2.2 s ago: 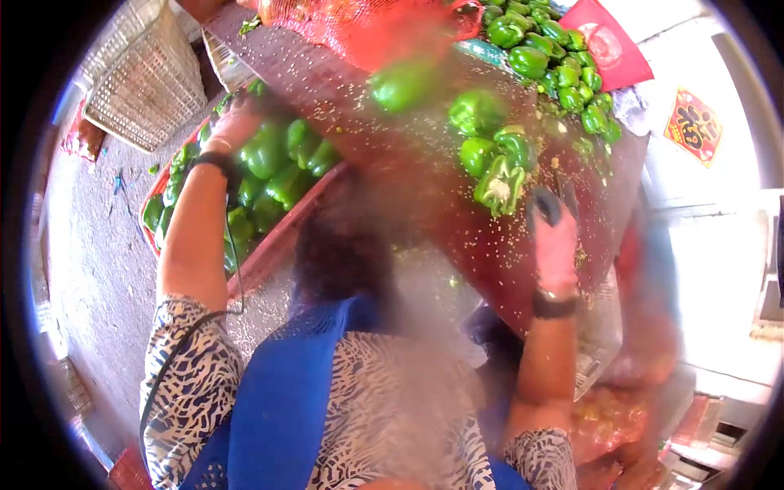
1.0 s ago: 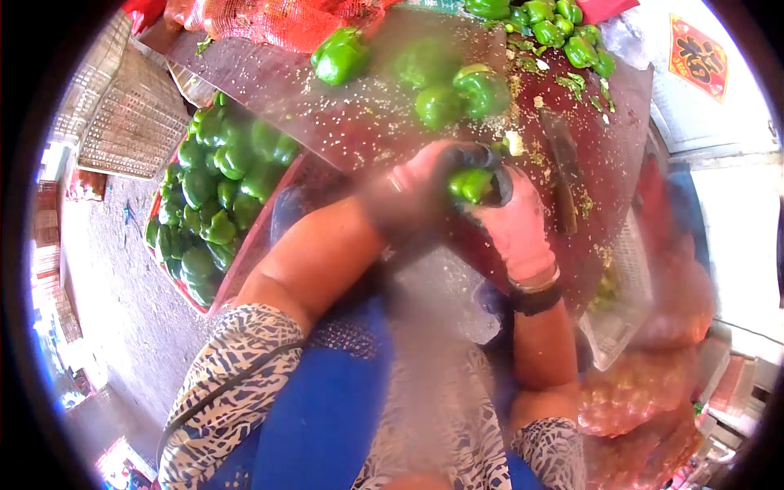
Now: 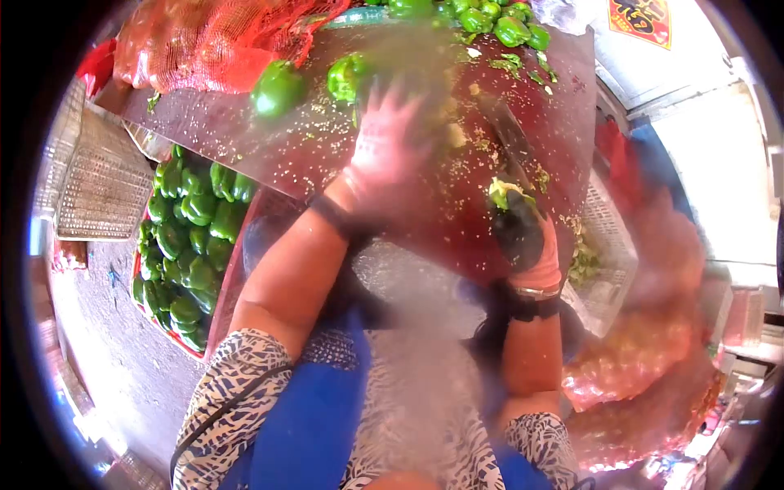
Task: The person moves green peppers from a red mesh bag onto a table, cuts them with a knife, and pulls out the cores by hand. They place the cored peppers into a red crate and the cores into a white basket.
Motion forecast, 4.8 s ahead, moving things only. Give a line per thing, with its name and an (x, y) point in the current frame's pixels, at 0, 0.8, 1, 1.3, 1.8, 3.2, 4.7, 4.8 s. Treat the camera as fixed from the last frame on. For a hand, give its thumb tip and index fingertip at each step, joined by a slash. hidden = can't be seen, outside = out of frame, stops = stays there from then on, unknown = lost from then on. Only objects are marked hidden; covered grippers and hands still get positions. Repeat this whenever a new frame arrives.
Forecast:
cut green bell pepper: hidden hidden hidden (397, 180) (376, 162) (121, 319) hidden hidden
pepper core with stem: (506, 192) (461, 178) (455, 170) hidden hidden hidden hidden hidden
left hand: (431, 127)/(440, 92) (455, 195)/(463, 164) (442, 177)/(458, 155) (398, 106)/(403, 101) (390, 164)/(384, 122) (115, 338)/(108, 324) (201, 159)/(201, 153) (201, 153)/(202, 144)
right hand: (519, 195)/(505, 181) (476, 170)/(478, 164) (485, 163)/(470, 164) (512, 192)/(494, 183) (489, 211)/(483, 200) (454, 227)/(469, 201) (446, 217)/(464, 185) (449, 219)/(464, 186)

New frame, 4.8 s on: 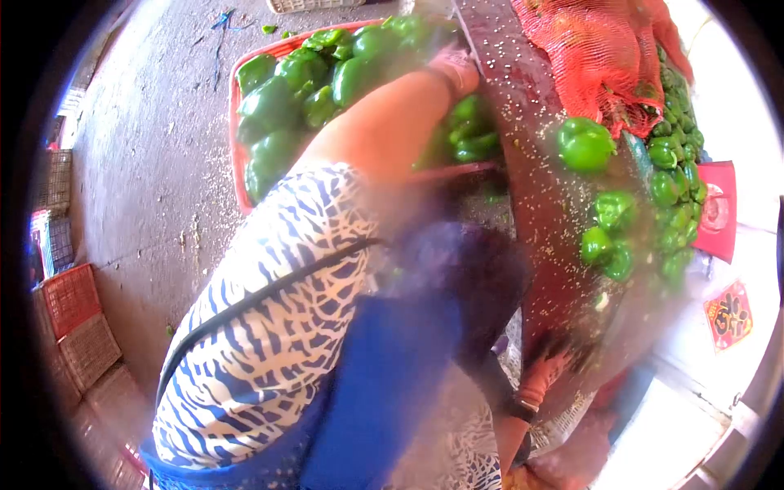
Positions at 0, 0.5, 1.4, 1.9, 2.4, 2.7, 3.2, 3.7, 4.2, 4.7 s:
left hand: (475, 74)/(479, 67) (478, 87)/(483, 74) (465, 104)/(453, 57) (261, 96)/(251, 75) (200, 94)/(215, 79) (298, 89)/(295, 65) (333, 70)/(327, 36) (348, 72)/(346, 46) (628, 204)/(629, 181) (618, 201)/(623, 195)

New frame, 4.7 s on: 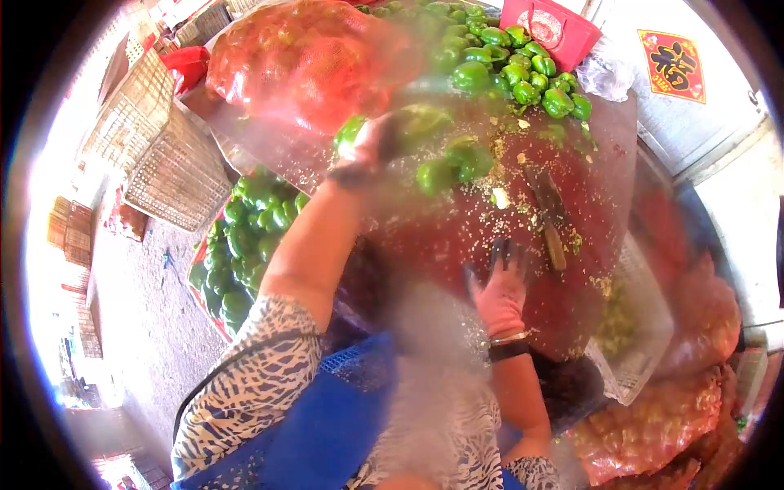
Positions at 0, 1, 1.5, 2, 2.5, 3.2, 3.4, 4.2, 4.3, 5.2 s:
medium green bell pepper: (419, 125) (470, 232) (480, 221) (485, 225) (488, 215) (481, 204) (481, 214) (473, 220) (472, 224) (472, 227)
hollow green pepper piece: hidden hidden hidden hidden hidden (530, 208) (525, 204) (521, 222) stops
left hand: (408, 135)/(412, 126) (466, 253)/(478, 235) (471, 238)/(476, 221) (475, 228)/(480, 209) (472, 222)/(479, 214) (481, 226)/(478, 162) (472, 225)/(486, 192) (458, 221)/(469, 209) (456, 224)/(470, 215) (470, 231)/(475, 211)
right hand: (473, 270)/(506, 239) (456, 249)/(480, 214) (469, 240)/(484, 203) (473, 230)/(489, 206) (488, 220)/(494, 199) (492, 219)/(498, 200) (493, 230)/(502, 200) (489, 226)/(489, 218) (493, 229)/(488, 225) (474, 219)/(472, 214)

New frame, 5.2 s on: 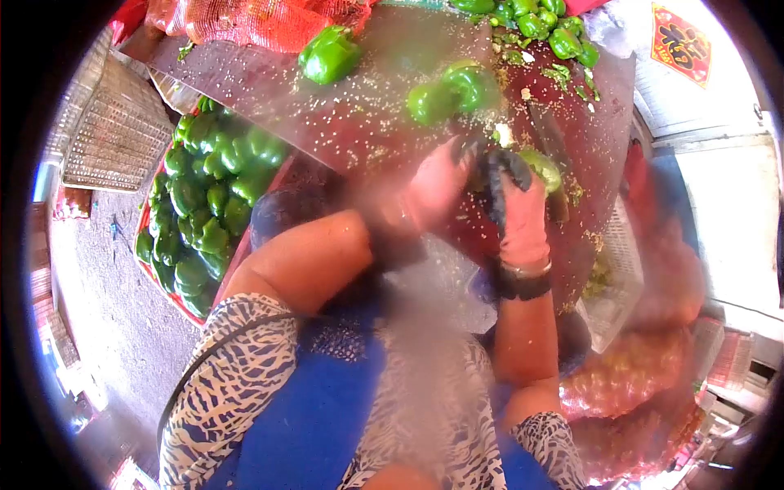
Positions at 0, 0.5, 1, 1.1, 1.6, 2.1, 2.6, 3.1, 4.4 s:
left hand: (476, 173)/(479, 150) (479, 169)/(474, 153) (449, 105)/(460, 121) (459, 108)/(471, 109) (458, 153)/(475, 135) (491, 200)/(493, 192) (442, 118)/(414, 74) (366, 103)/(361, 82) (322, 76)/(322, 74)
right hand: (493, 165)/(489, 158) (500, 160)/(490, 158) (446, 151)/(458, 130) (364, 115)/(389, 84) (458, 191)/(464, 148) (609, 228)/(639, 211) (459, 132)/(457, 112) (412, 52)/(421, 25) (309, 39)/(331, 29)

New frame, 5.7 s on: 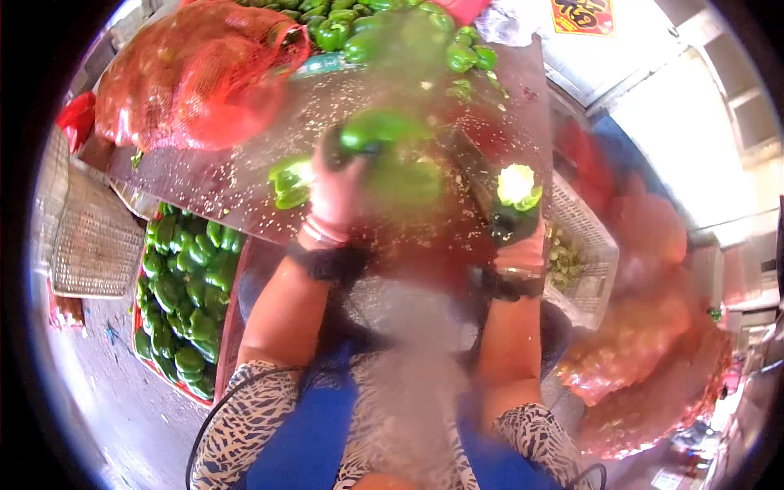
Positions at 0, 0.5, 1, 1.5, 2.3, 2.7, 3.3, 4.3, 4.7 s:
large green bell pepper: (382, 132) (287, 120) stops
small green bell pepper: (343, 163) (343, 163) (343, 163) (343, 163) (343, 163) (343, 163) (343, 163) (341, 168) (322, 161)
pepper top with pale core: (518, 187) (445, 183) (402, 180) (393, 174) (406, 181) (399, 189) (400, 175) stops
left hand: (372, 149)/(350, 121) (410, 187)/(407, 153) (382, 169)/(383, 151) (392, 186)/(391, 170) (402, 195)/(407, 178) (386, 187)/(384, 177) (349, 177)/(348, 153) (324, 160)/(332, 155) (404, 223)/(406, 208)
right hand: (535, 187)/(509, 178) (463, 173)/(467, 166) (421, 172)/(420, 159) (404, 173)/(408, 167) (420, 192)/(423, 179) (392, 192)/(388, 183) (362, 170)/(358, 169) (359, 184)/(367, 156) (538, 203)/(547, 193)

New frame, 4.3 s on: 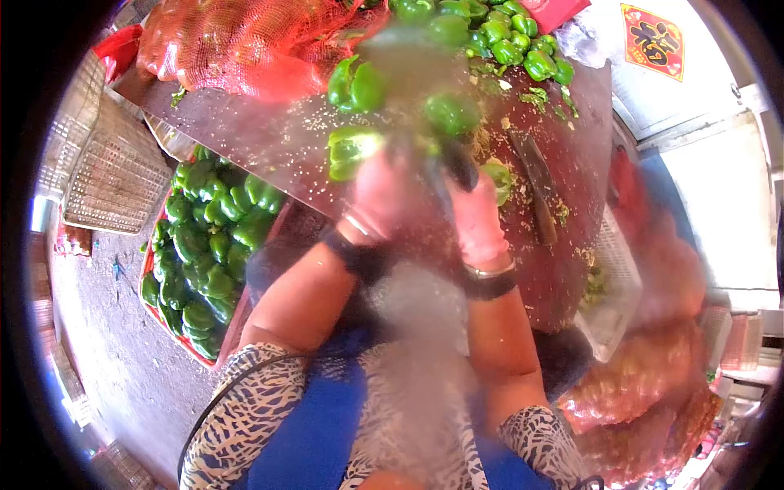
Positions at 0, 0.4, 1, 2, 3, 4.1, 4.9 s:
small green bell pepper: (420, 153) (402, 139) stops
round green bell pepper: (451, 115) (451, 115) (448, 104) (519, 200) (471, 175) (475, 188) (503, 212)
left hand: (405, 140)/(413, 137) (468, 224)/(471, 208) (441, 179)/(446, 170) (450, 155)/(451, 117) (466, 184)/(473, 172) (465, 187)/(464, 173) (465, 168)/(469, 134)
right hand: (436, 174)/(448, 147) (598, 236)/(607, 227) (446, 105)/(458, 91) (545, 190)/(517, 176) (476, 171)/(492, 144) (473, 189)/(465, 182) (529, 202)/(507, 188)

